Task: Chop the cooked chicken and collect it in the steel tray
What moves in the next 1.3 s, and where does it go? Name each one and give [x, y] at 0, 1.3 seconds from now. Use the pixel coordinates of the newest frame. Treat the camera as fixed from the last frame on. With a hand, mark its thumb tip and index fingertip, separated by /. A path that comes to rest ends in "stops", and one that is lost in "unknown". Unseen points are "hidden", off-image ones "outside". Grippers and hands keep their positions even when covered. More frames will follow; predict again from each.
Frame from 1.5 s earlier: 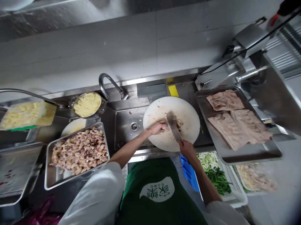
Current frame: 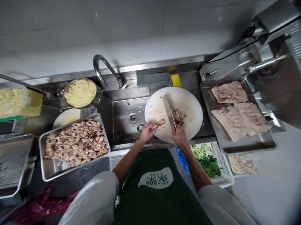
steel cleaver: [169, 112] [159, 119]
small cooked chicken piece: [160, 124] [156, 129]
right hand: [173, 127]/[172, 126] [164, 133]/[164, 136]

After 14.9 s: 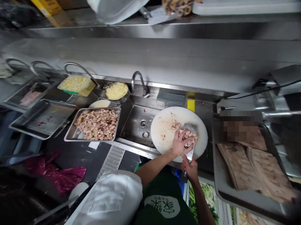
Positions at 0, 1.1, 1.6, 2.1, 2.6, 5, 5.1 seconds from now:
steel cleaver: [190, 144] [109, 119] [187, 145] [161, 135] [141, 126] [168, 131] [181, 135]
pile of chopped chicken: [189, 137] [96, 125] hidden hidden hidden hidden hidden
small bunch of chicken scraps: [176, 125] [176, 125] [176, 125] [184, 133] [137, 119] hidden hidden
left hand: [194, 147]/[194, 138] [98, 119]/[96, 117] [141, 114]/[144, 112] [187, 136]/[188, 131] [137, 119]/[137, 114] unknown
right hand: [184, 155]/[186, 161] [111, 128]/[116, 131] [186, 154]/[186, 161] unknown

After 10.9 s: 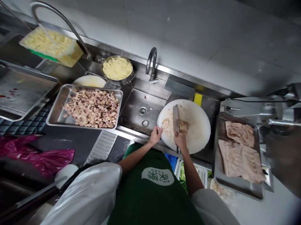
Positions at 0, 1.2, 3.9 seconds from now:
steel cleaver: hidden [176, 119] [202, 137]
whole cooked chicken leg: [173, 125] [181, 128] [182, 126]
left hand: [162, 129]/[159, 131] [162, 130]/[162, 128] [152, 115]/[152, 118]

